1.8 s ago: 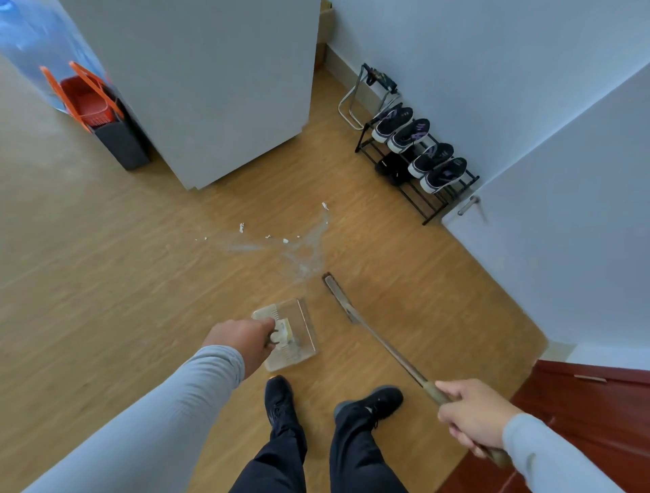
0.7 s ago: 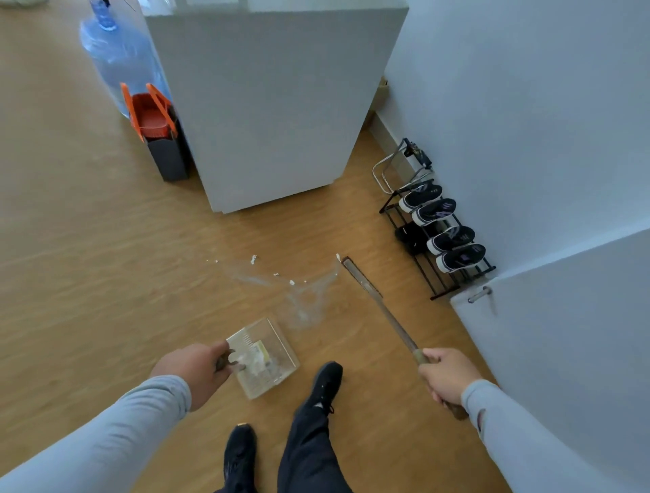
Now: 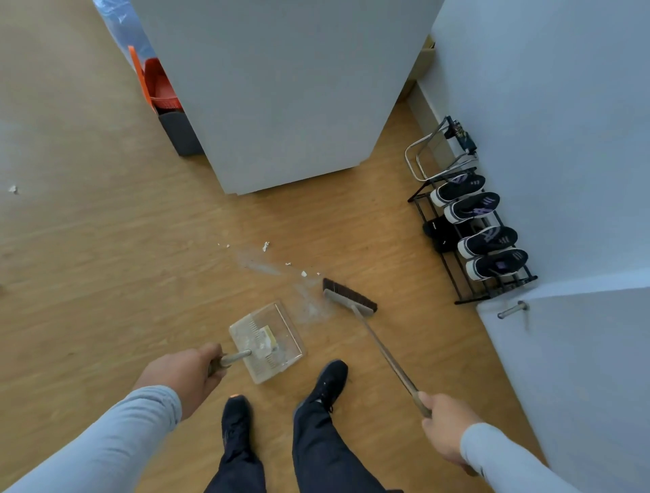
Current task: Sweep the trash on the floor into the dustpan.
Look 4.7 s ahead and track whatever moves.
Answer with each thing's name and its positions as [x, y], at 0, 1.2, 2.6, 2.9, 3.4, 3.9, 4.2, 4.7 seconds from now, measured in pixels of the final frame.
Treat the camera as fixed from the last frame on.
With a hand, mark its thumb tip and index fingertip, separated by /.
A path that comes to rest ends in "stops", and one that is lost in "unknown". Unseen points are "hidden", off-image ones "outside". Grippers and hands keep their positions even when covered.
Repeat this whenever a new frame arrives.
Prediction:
long-handled broom: [378, 341] [323, 408] [299, 338] [313, 336] [279, 341] [303, 308] [259, 270] [196, 231]
clear long-handled dustpan: [267, 343] [236, 379] [223, 329] [226, 324] [220, 330] [188, 337] [132, 329] [111, 301]
left hand: [223, 363]/[215, 362] [221, 367]/[216, 363] [193, 315]/[188, 312] [192, 316]/[186, 312] [190, 318]/[184, 314] [154, 343]/[152, 338] [78, 335]/[81, 327] [49, 317]/[40, 318]
right hand: [428, 415]/[419, 388] outside/[407, 482] [330, 410]/[330, 379] [401, 399]/[390, 366] [333, 382]/[323, 355] [381, 377]/[376, 344] [317, 327]/[319, 297] [263, 243]/[246, 237]

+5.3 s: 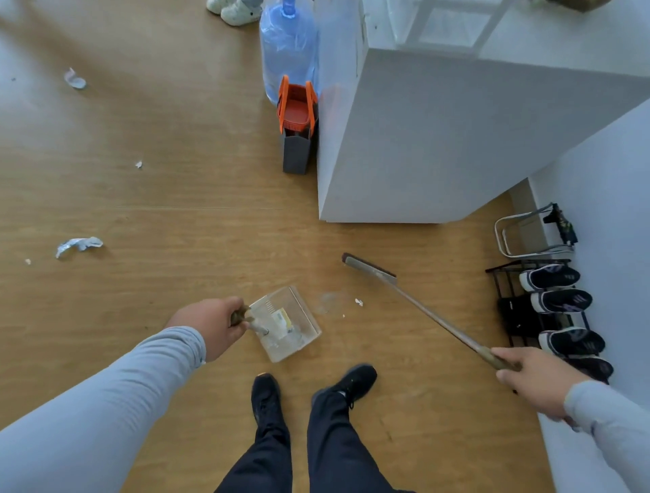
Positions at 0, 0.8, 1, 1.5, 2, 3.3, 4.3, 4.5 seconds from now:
long-handled broom: [421, 307] [374, 351] [390, 327] [390, 355] [337, 320] [376, 367] [324, 296] [297, 325]
clear long-handled dustpan: [283, 323] [286, 319] [285, 318] [279, 316] [280, 313] [279, 323] [225, 336] [220, 336]
left hand: [246, 318]/[239, 315] [266, 307]/[260, 304] [266, 307]/[261, 304] [264, 305]/[257, 305] [265, 302]/[258, 300] [264, 307]/[258, 301] [185, 338]/[178, 332] [183, 333]/[176, 329]
right hand: [504, 371]/[491, 347] [477, 449]/[459, 405] [452, 401]/[442, 364] [472, 432]/[459, 397] [394, 381]/[380, 349] [461, 482]/[454, 438] [360, 345]/[351, 322] [342, 386]/[325, 359]

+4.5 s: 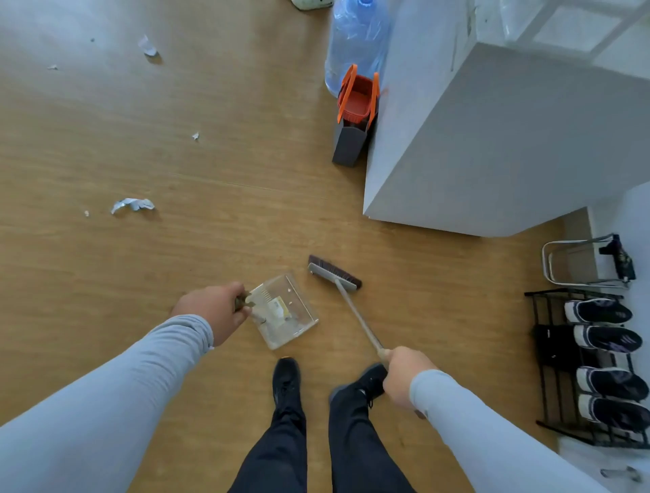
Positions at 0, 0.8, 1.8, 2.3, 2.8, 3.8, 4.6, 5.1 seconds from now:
long-handled broom: [355, 313] [363, 348] [418, 405] [455, 458] outside [274, 477] [290, 447] outside
clear long-handled dustpan: [280, 311] [281, 318] [360, 330] [347, 336] [345, 364] [264, 374] [240, 350] [230, 355]
left hand: [248, 302]/[241, 297] [247, 305]/[235, 304] [344, 303]/[338, 296] [326, 313]/[318, 309] [326, 326]/[320, 315] [245, 340]/[239, 333] [219, 317]/[215, 309] [206, 317]/[200, 311]
right hand: [399, 381]/[378, 352] [450, 418]/[432, 380] outside/[422, 478] outside outside outside outside outside

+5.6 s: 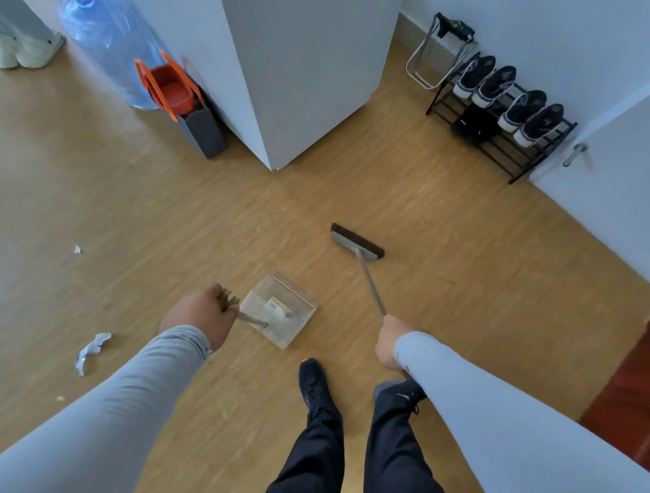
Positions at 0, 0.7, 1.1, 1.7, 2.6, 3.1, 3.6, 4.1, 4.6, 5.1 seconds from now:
long-handled broom: [370, 282] [482, 358] [510, 414] [378, 442] outside outside outside outside outside [103, 388]
clear long-handled dustpan: [277, 309] [298, 345] [318, 375] [270, 393] [226, 416] [308, 488] [312, 478] [277, 470] [161, 463] outside
left hand: [232, 302]/[221, 305] [219, 360]/[202, 366] [262, 383]/[249, 383] [218, 395]/[208, 398] [152, 416]/[136, 420] [245, 472]/[226, 470] [275, 457]/[261, 451] [261, 457]/[252, 449] [117, 460]/[128, 443] outside
right hand: [394, 346]/[389, 330] [586, 472]/[562, 412] outside outside outside outside outside outside outside outside/[184, 438]

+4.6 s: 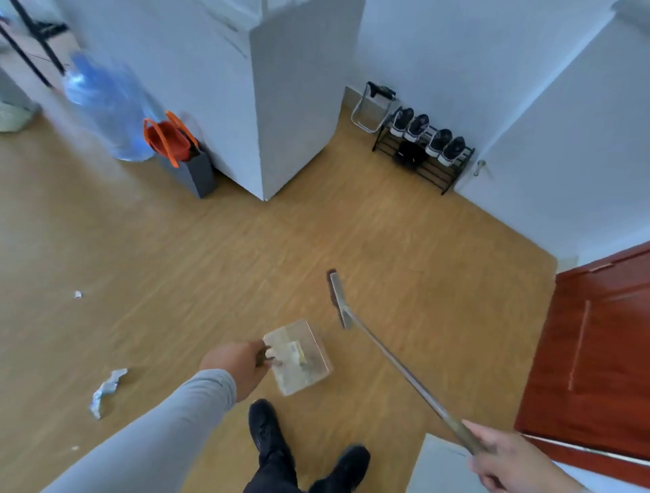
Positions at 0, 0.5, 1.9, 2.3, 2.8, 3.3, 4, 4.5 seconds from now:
long-handled broom: [388, 354] [265, 298] [24, 365] outside outside outside outside [6, 361]
clear long-handled dustpan: [297, 357] [135, 372] outside outside outside outside outside outside
crumpled white paper strip: [107, 388] [107, 388] [107, 388] [107, 388] outside outside outside outside
left hand: [269, 357]/[267, 353] [90, 398]/[84, 395] outside outside outside outside outside outside
right hand: [475, 487]/[447, 436] [332, 335]/[326, 314] [86, 325]/[77, 333] [40, 357]/[35, 367] outside outside outside/[1, 407] [79, 310]/[78, 315]

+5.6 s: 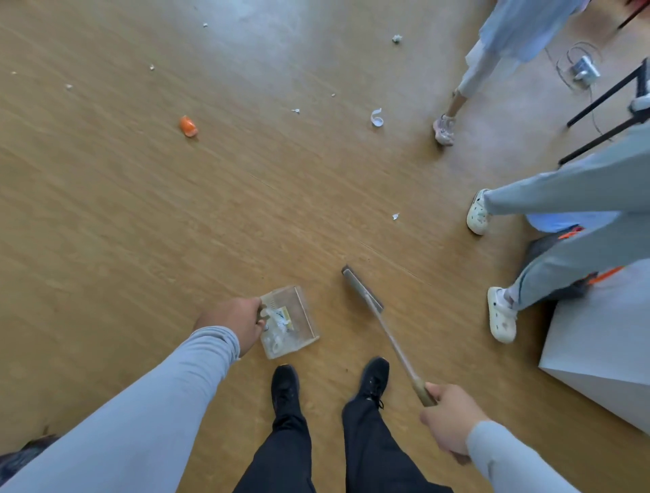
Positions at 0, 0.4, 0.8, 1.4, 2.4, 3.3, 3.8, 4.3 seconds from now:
long-handled broom: [388, 333] [353, 341] [434, 268] [441, 169] [383, 139] [448, 38] [460, 13] [424, 3]
clear long-handled dustpan: [285, 321] [280, 326] [300, 268] [351, 157] [328, 126] [381, 14] [394, 1] outside
crumpled white paper strip: [275, 326] [274, 327] [288, 279] [324, 196] [312, 178] [355, 92] [368, 76] [371, 73]
left hand: [262, 314]/[258, 312] [250, 317]/[248, 313] [261, 249]/[255, 237] [322, 143]/[315, 140] [309, 106]/[305, 108] outside outside outside
right hand: [433, 415]/[418, 388] [439, 420]/[429, 394] [467, 332]/[460, 316] [456, 204]/[446, 209] [434, 168]/[436, 172] [465, 82]/[463, 82] [475, 36]/[470, 39] [436, 17]/[426, 26]

